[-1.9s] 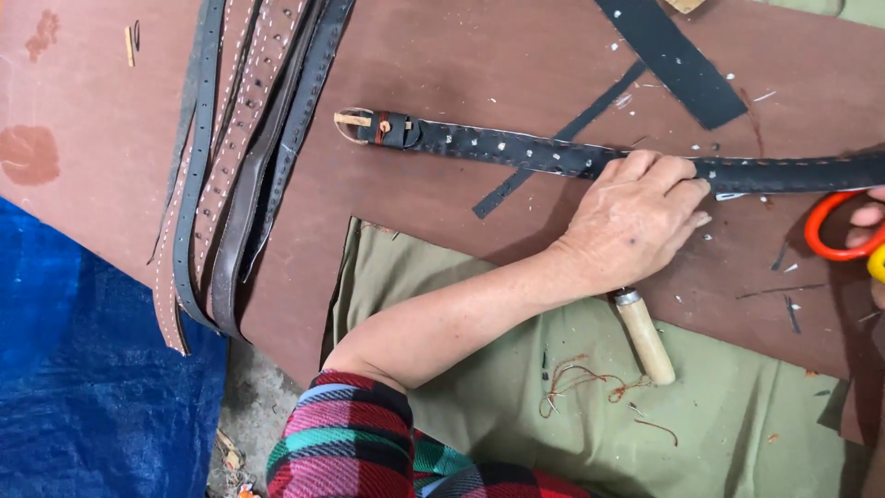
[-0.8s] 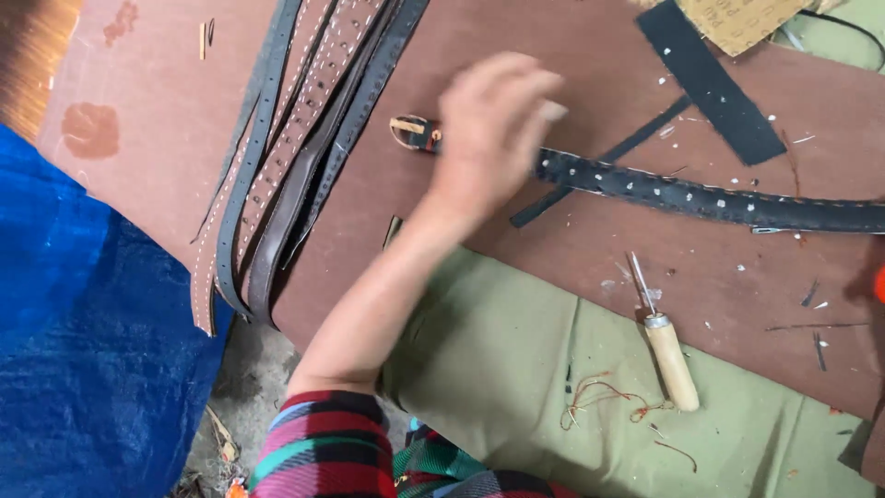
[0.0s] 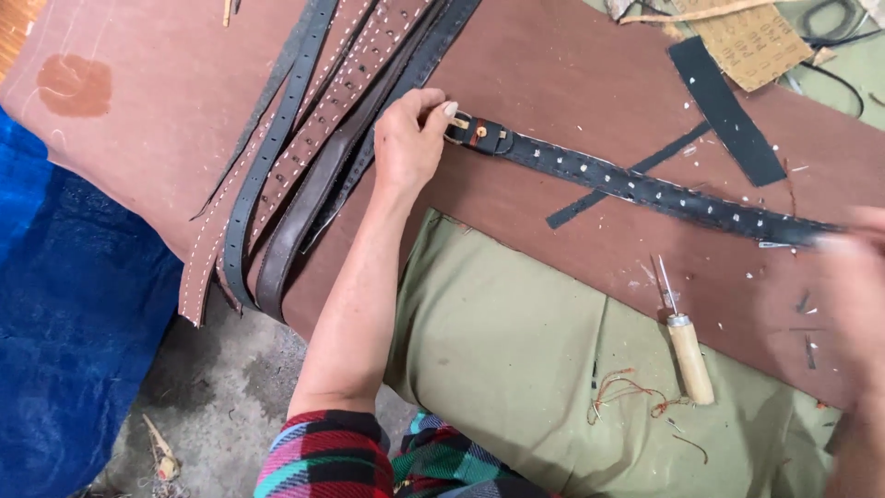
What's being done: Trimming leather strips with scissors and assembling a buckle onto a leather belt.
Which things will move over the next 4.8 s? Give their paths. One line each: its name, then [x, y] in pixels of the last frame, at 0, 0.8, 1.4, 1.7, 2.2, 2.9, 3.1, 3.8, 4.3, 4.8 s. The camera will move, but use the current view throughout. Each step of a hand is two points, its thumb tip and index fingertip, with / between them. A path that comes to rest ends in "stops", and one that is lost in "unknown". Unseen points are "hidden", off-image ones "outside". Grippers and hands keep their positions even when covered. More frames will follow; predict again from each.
black leather belt with buckle: [671, 198] [620, 184] [622, 181] [620, 181] [618, 179] [620, 179] [620, 181] [618, 183] [674, 203] [865, 209]
left hand: [448, 107]/[444, 98] [443, 116]/[446, 113] [449, 116]/[442, 121] [448, 115]/[440, 121] [444, 120]/[451, 107] [451, 126]/[458, 122] [450, 133]/[457, 122] [482, 131]/[461, 101] [486, 157]/[463, 136] [618, 210]/[619, 208]
right hand: [763, 239]/[789, 205] [500, 160]/[506, 134] [501, 160]/[504, 136] [501, 160]/[502, 135] [501, 159]/[501, 135] [499, 159]/[502, 135] [499, 160]/[501, 136] [498, 163]/[509, 130] [692, 253]/[693, 234] [779, 426]/[788, 413]

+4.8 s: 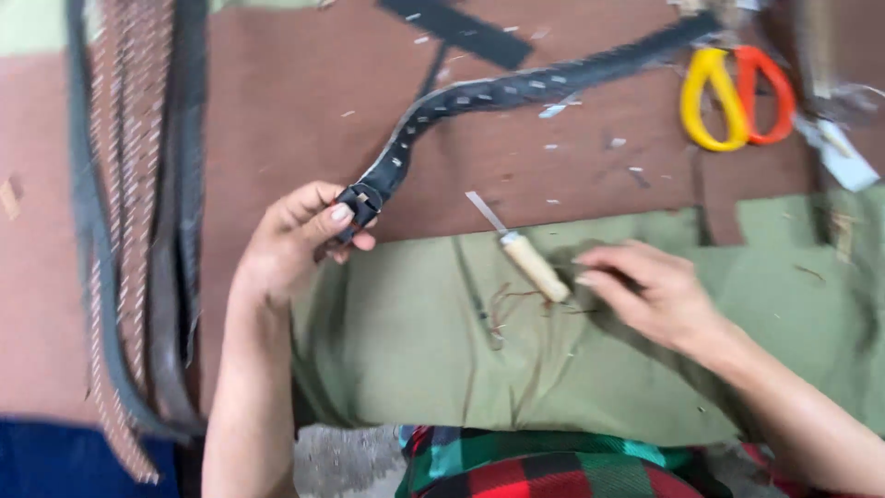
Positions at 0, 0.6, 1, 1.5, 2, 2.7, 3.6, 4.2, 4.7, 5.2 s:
black leather belt with buckle: [491, 94] [497, 86] [521, 75] [508, 75] stops
scissors with yellow and red handles: [733, 66] [733, 66] [661, 96] [704, 211] [545, 236] [530, 226] [544, 232] [549, 231] [553, 237] [557, 237]
left hand: [349, 210]/[357, 205] [394, 131]/[396, 132] [428, 153]/[430, 140] [435, 155]/[439, 144] [436, 161]/[439, 146] [451, 172]/[456, 158] [469, 185]/[471, 170] [471, 185]/[473, 172] [475, 186]/[477, 173] [485, 190]/[484, 175]
right hand: [589, 271]/[586, 259] [665, 142]/[677, 117] [677, 138]/[688, 96] [707, 271]/[747, 186] [562, 283]/[561, 212] [534, 277]/[550, 204] [543, 267]/[557, 218] [551, 241]/[559, 213] [573, 243]/[560, 217] [549, 249]/[564, 216]

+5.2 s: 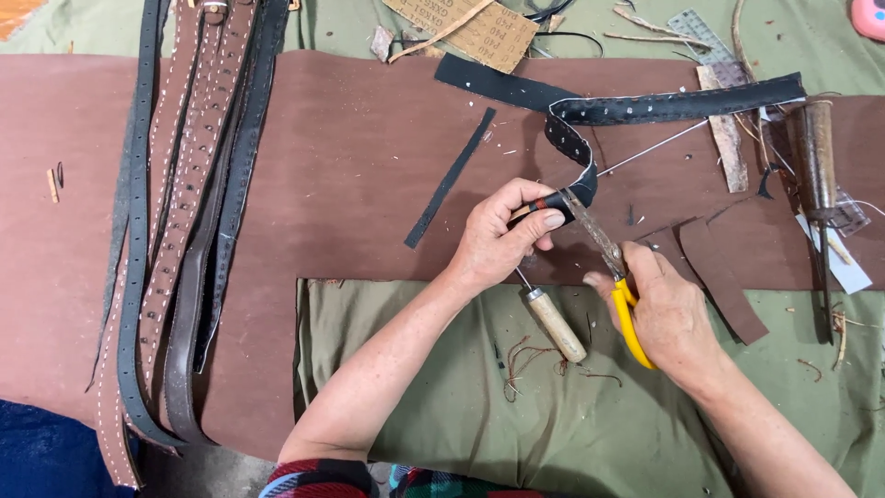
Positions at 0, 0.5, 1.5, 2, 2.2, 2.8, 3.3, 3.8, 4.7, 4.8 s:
black leather belt with buckle: [606, 111] [610, 109] [617, 108] [600, 105] [545, 105] [536, 106] [527, 99] [535, 97] stops
scissors with yellow and red handles: [617, 274] [625, 275] [652, 278] [790, 215] [787, 222] [705, 231] stops
left hand: [556, 214]/[557, 198] [562, 216]/[563, 199] [561, 220]/[563, 204] [430, 139]/[413, 125] [367, 114]/[358, 102] [309, 106]/[346, 92] [314, 104]/[354, 89] [384, 116]/[359, 78] [394, 119]/[374, 85] [403, 123]/[385, 87]
right hand: [596, 283]/[617, 254] [615, 278]/[618, 260] [619, 269]/[634, 263] [751, 226]/[793, 202] [766, 246]/[798, 209] [454, 148]/[454, 124] [422, 129]/[421, 104] [415, 145]/[409, 102] [422, 132]/[426, 83] [420, 124]/[428, 66]

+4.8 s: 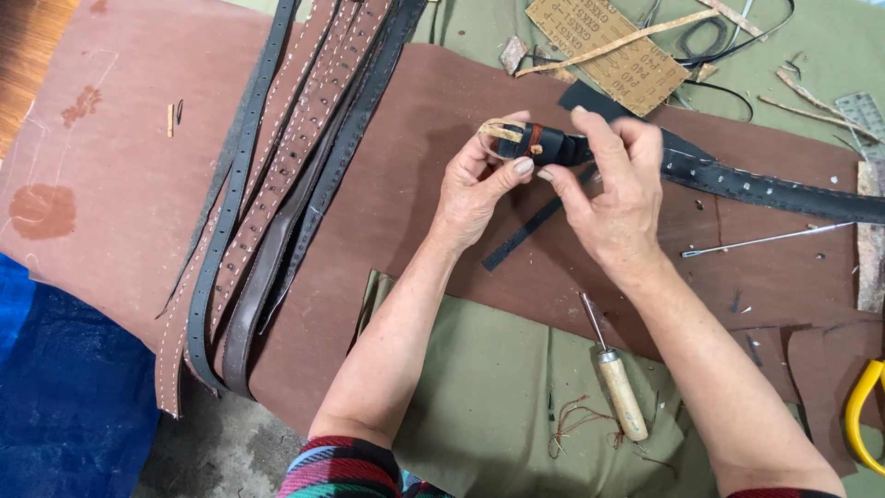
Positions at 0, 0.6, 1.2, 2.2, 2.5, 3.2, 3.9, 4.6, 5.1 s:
black leather belt with buckle: [698, 173] [700, 171] [703, 172] [699, 173] [698, 171] [700, 172] [774, 193] stops
left hand: [533, 159]/[524, 118] [490, 137]/[471, 101] [513, 141]/[503, 120] [514, 138]/[513, 142] [491, 131]/[493, 136] [516, 147]/[476, 98] [593, 209]/[597, 151] [590, 230]/[595, 157] [583, 223]/[591, 153]
right hand: [548, 164]/[581, 110] [541, 168]/[560, 125] [543, 167]/[553, 132] [534, 181]/[550, 140] [541, 175]/[554, 163] [559, 169]/[567, 162] [631, 147]/[623, 124] [634, 163]/[623, 158] [622, 176]/[631, 177]

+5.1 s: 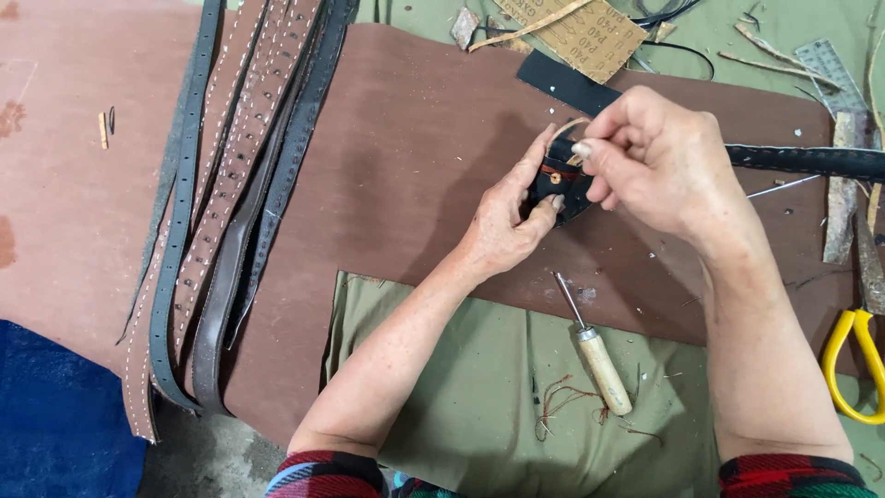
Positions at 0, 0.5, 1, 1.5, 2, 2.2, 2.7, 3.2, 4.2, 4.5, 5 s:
black leather belt with buckle: [736, 156] [725, 154] [722, 155] [704, 156] [702, 156] [702, 158] [702, 157] [701, 156] [693, 150] stops
left hand: [548, 201]/[548, 126] [550, 201]/[548, 128] [554, 186]/[555, 136] [537, 171]/[522, 114] [539, 170]/[519, 115] [541, 173]/[523, 118] [538, 171]/[522, 118] [535, 169]/[516, 116] [540, 167]/[517, 114] [540, 170]/[520, 118] [545, 172]/[523, 119]
right hand: [580, 148]/[589, 148] [576, 139]/[590, 144] [576, 145]/[585, 149] [548, 148]/[561, 148] [546, 156]/[547, 156] [547, 158]/[548, 160] [546, 157]/[546, 164] [550, 156]/[546, 156] [540, 141]/[542, 127] [537, 143]/[541, 131] [533, 146]/[538, 136]

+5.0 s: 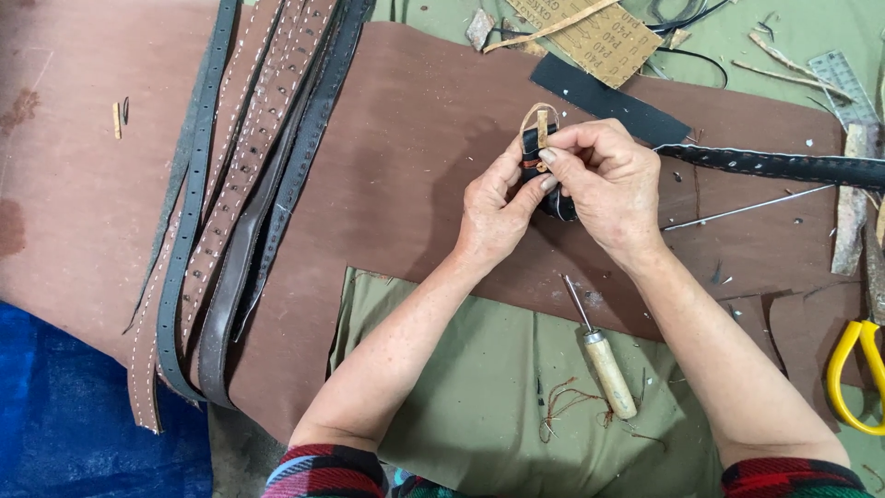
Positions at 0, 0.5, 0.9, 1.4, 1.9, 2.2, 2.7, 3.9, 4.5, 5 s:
black leather belt with buckle: [711, 158] [713, 160] [720, 163] [725, 164] [727, 167] [725, 175] [722, 177] [721, 182] stops
left hand: [558, 176]/[538, 122] [555, 175]/[537, 122] [555, 199]/[558, 128] [556, 206]/[560, 128] [558, 199]/[550, 139] [554, 199]/[552, 146] [553, 195]/[552, 144] [548, 196]/[546, 140] [539, 189]/[542, 139] [534, 186]/[543, 136]
right hand: [547, 149]/[553, 139] [562, 139]/[565, 118] [581, 130]/[576, 115] [587, 134]/[582, 124] [604, 115]/[606, 109] [606, 115]/[605, 113] [604, 117]/[605, 113] [598, 117]/[599, 110] [594, 118]/[599, 109] [590, 121]/[596, 113]

